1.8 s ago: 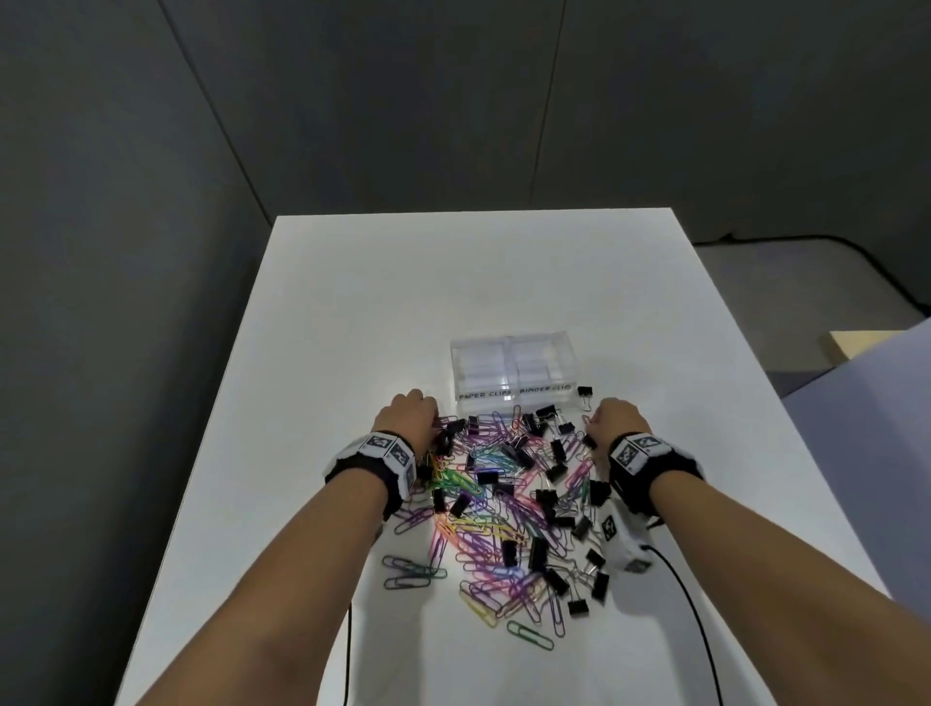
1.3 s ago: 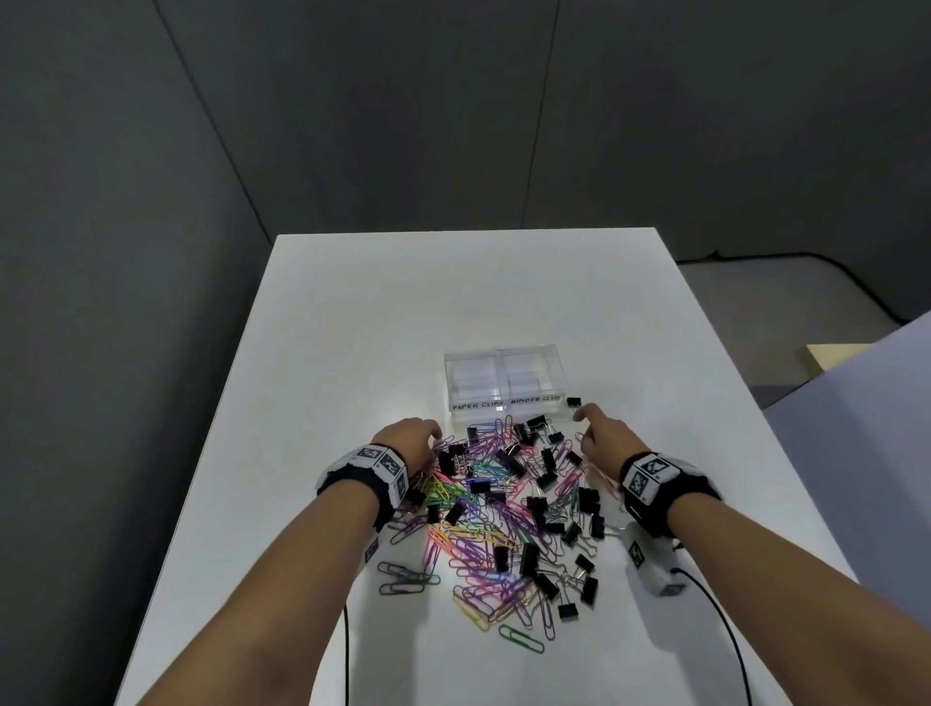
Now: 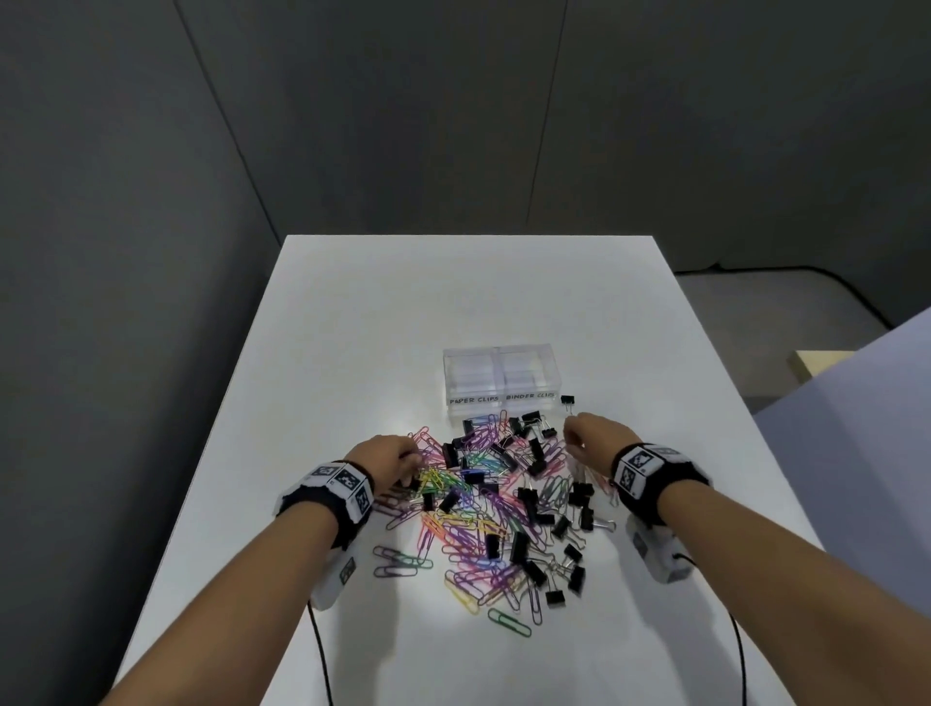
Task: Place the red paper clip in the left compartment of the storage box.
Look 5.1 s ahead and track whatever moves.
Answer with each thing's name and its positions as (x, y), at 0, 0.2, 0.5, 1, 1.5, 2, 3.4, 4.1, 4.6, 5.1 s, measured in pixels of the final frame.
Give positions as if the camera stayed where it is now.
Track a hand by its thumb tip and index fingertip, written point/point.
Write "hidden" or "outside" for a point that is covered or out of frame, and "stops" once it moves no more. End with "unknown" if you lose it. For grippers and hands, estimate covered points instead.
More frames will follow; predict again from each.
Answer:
pink paper clips: (420, 437) (420, 437) (423, 440) (423, 435) (429, 431) (408, 441) hidden (445, 352) (484, 354) (484, 372)
black binder clip: hidden hidden hidden hidden hidden hidden hidden (433, 381) (479, 376) hidden
left hand: (419, 451)/(413, 462) (402, 439)/(399, 445) (423, 428)/(391, 448) (422, 426)/(408, 423) (425, 419)/(413, 426) (406, 419)/(409, 434) (440, 443)/(428, 446) (446, 345)/(442, 353) (487, 340)/(484, 353) (497, 350)/(497, 360)
right hand: (569, 442)/(570, 443) (564, 453)/(561, 442) (553, 460)/(546, 449) (548, 466)/(547, 468) (549, 446)/(555, 447) (545, 450)/(541, 447) (544, 458)/(552, 462) (475, 359)/(464, 347) (531, 418)/(523, 413) (503, 393)/(517, 407)

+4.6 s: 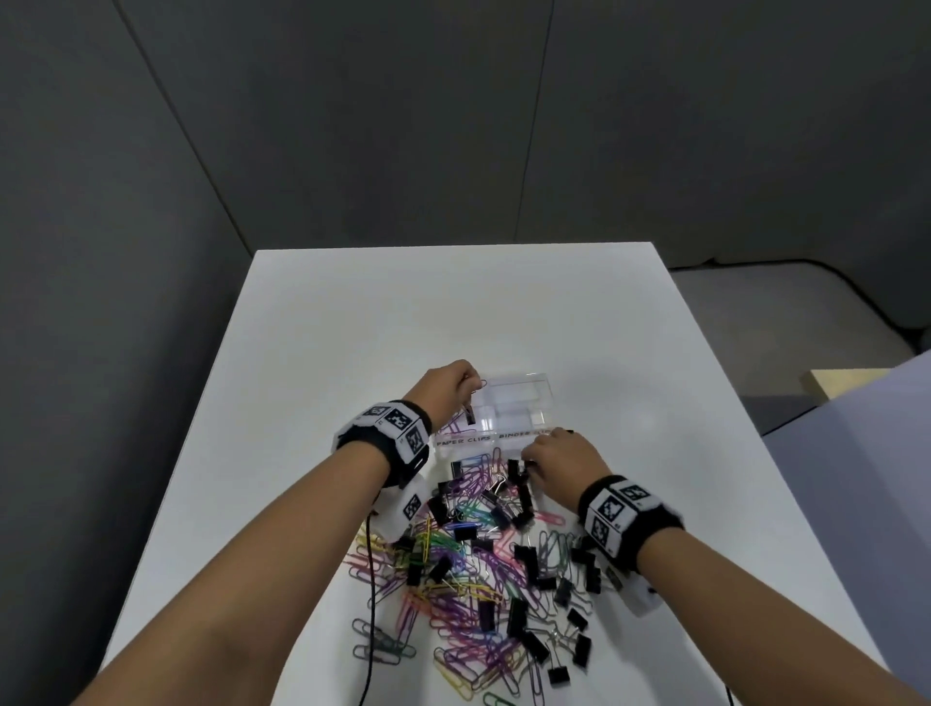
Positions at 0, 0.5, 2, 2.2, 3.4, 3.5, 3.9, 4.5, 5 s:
pink paper clips: (474, 390) (475, 415) (462, 414) stops
left hand: (478, 375)/(475, 387) (490, 387)/(490, 401) (495, 457)/(487, 452) (477, 472)/(479, 452) (465, 448)/(465, 455) (467, 459)/(467, 464) (454, 447)/(457, 465) (452, 475)/(440, 463) (439, 465)/(432, 456)
right hand: (529, 460)/(520, 451) (497, 437)/(513, 452) (534, 512)/(522, 479) (525, 473)/(517, 463) (526, 463)/(519, 461) (531, 455)/(523, 451) (518, 480)/(519, 477) (524, 471)/(517, 450) (489, 448)/(504, 464)

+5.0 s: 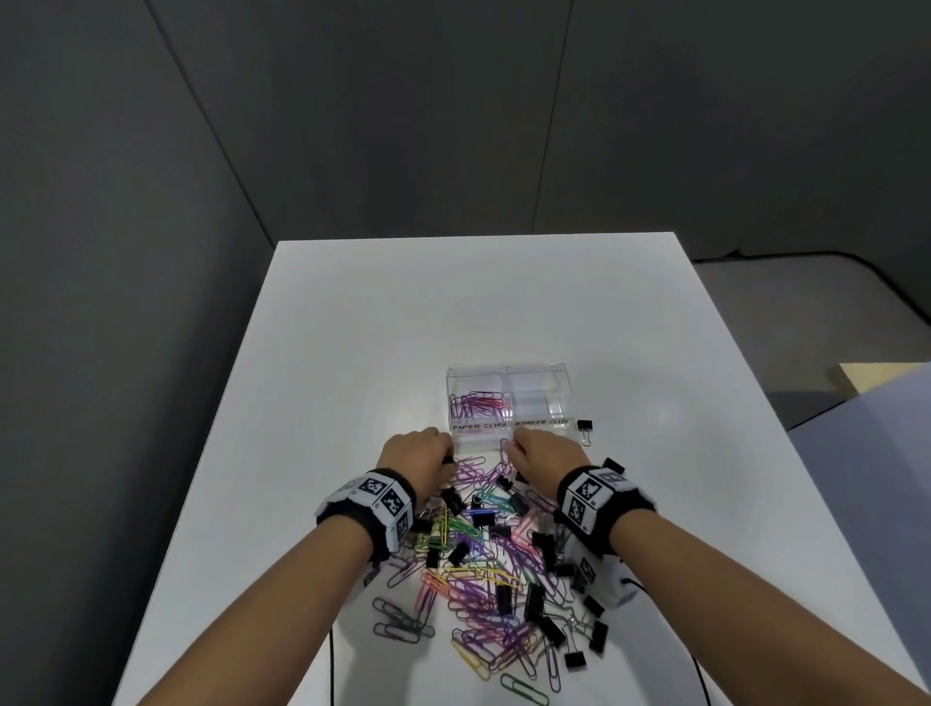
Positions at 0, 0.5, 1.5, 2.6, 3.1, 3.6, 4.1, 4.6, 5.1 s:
left hand: (455, 456)/(448, 446) (470, 475)/(466, 451) (446, 449)/(459, 451) (503, 469)/(496, 454) (432, 456)/(445, 453) (464, 470)/(461, 465) (470, 458)/(457, 453) (432, 462)/(412, 473) (433, 484)/(433, 476)
right hand: (505, 440)/(519, 456) (489, 474)/(488, 460) (533, 460)/(516, 447) (551, 438)/(565, 469) (537, 453)/(549, 457) (539, 472)/(560, 474) (494, 490)/(504, 486) (511, 499)/(523, 496) (527, 481)/(523, 463)

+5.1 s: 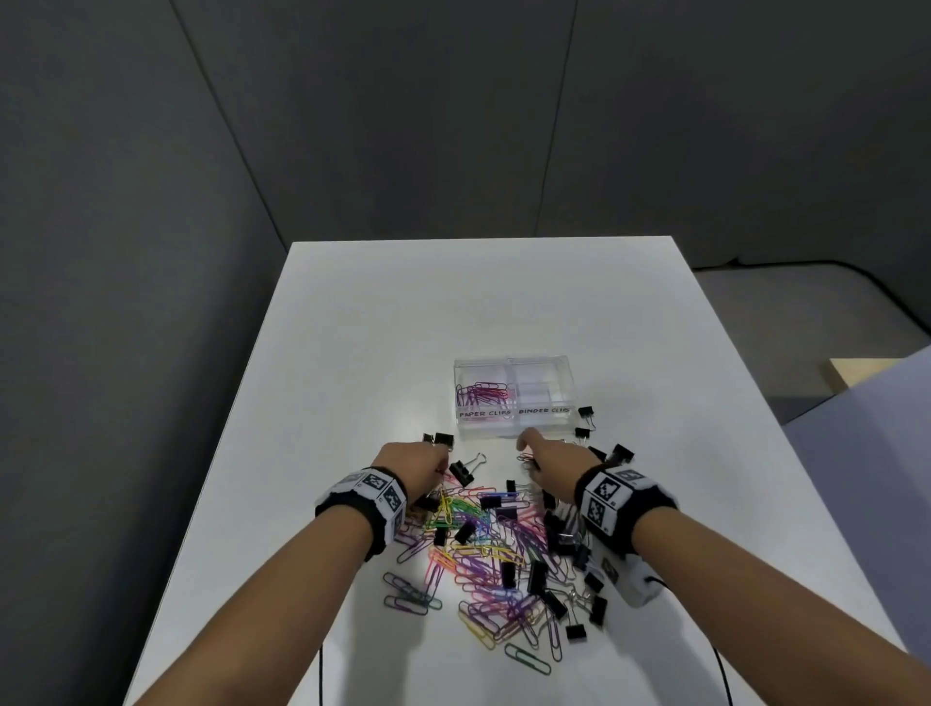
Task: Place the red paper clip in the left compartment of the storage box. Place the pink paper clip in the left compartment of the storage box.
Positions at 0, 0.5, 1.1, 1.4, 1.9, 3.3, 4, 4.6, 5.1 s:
red paper clip: hidden hidden hidden (424, 428) (439, 377) hidden hidden hidden hidden
blue and purple paper clips: hidden hidden (508, 487) (523, 418) hidden hidden hidden hidden hidden
left hand: (440, 466)/(440, 460) (459, 475)/(455, 468) (459, 469)/(455, 471) (437, 428)/(435, 428) (428, 371)/(428, 372) (542, 496)/(573, 467) (490, 476)/(507, 460) (521, 478)/(526, 464) (521, 485)/(521, 473)
right hand: (530, 464)/(526, 447) (489, 481)/(492, 463) (513, 481)/(518, 478) (521, 421)/(522, 416) (480, 382)/(471, 374) (604, 490)/(610, 485) (586, 469)/(584, 472) (601, 461)/(585, 460) (551, 481)/(550, 476)

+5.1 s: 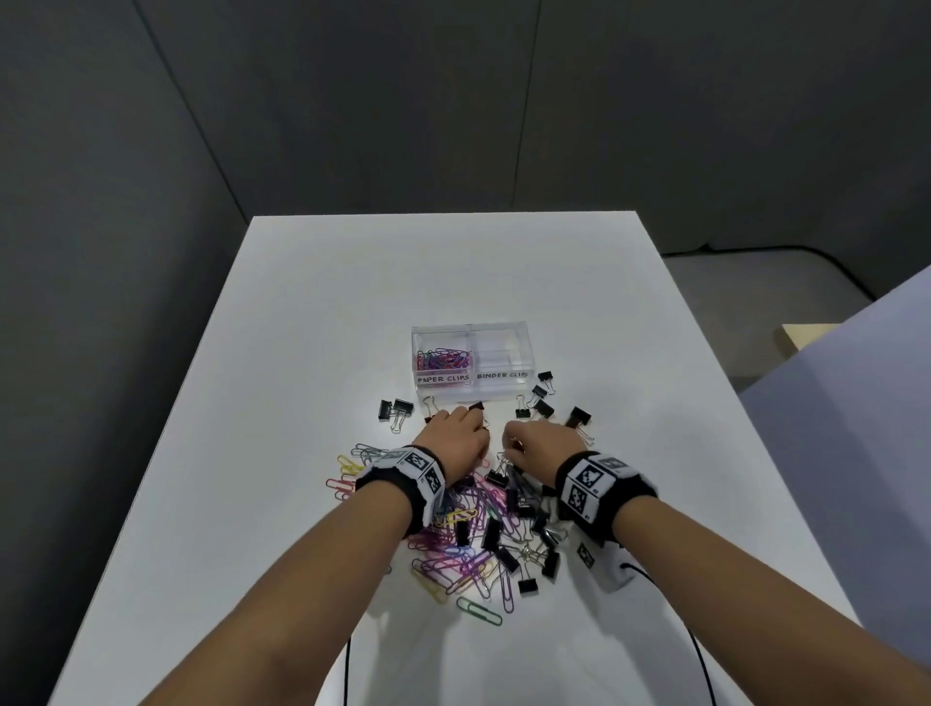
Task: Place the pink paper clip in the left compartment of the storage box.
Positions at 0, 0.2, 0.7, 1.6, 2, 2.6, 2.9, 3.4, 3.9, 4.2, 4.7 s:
left hand: (478, 447)/(480, 437) (475, 443)/(477, 432) (431, 426)/(445, 408) (464, 411)/(457, 404) (460, 422)/(484, 404) (499, 440)/(498, 422) (496, 446)/(497, 442) (450, 444)/(478, 427) (489, 493)/(497, 461) (486, 464)/(481, 438) (479, 458)/(468, 450)
right hand: (508, 442)/(509, 439) (516, 444)/(515, 439) (508, 444)/(511, 428) (516, 461)/(535, 462) (532, 441)/(537, 440) (529, 450)/(539, 458) (522, 455)/(532, 453) (531, 458)/(527, 450) (534, 460)/(536, 465) (514, 466)/(528, 450) (518, 450)/(517, 447)

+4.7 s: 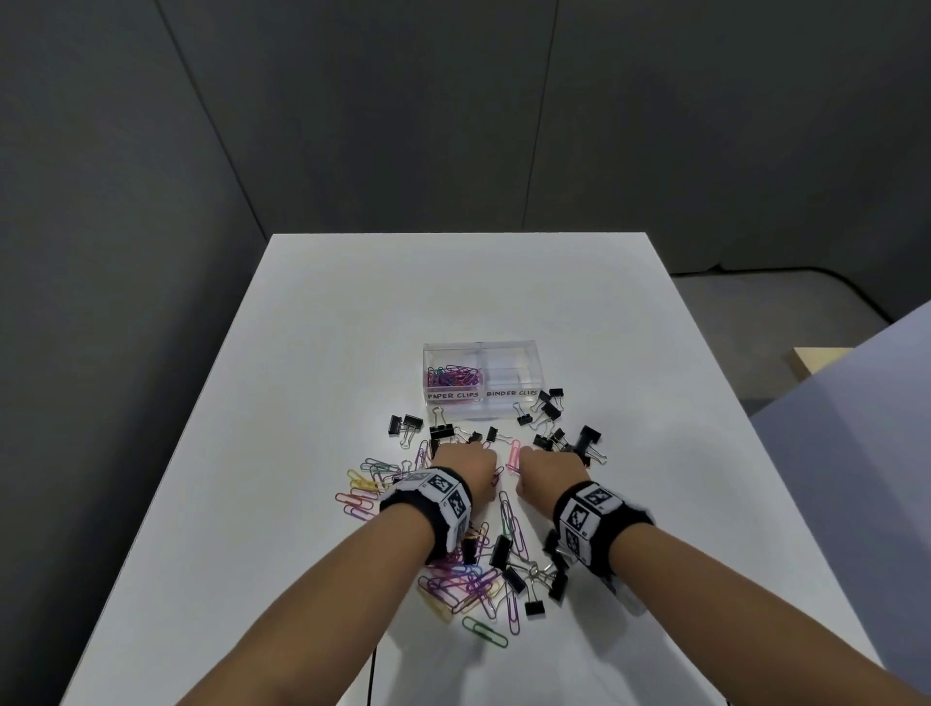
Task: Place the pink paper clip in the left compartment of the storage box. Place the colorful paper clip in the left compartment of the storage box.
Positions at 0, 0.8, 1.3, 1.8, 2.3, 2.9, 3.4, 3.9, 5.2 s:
left hand: (488, 477)/(477, 468) (469, 428)/(460, 446) (466, 459)/(470, 459) (483, 479)/(457, 479) (465, 437)/(453, 440) (410, 399)/(398, 420) (473, 365)/(471, 360) (501, 458)/(470, 454) (503, 481)/(496, 461)
right hand: (527, 469)/(526, 466) (529, 464)/(528, 480) (498, 517)/(533, 520) (524, 493)/(535, 503) (510, 438)/(513, 444) (455, 367)/(438, 349) (533, 451)/(537, 455) (539, 516)/(528, 511) (529, 452)/(530, 452)

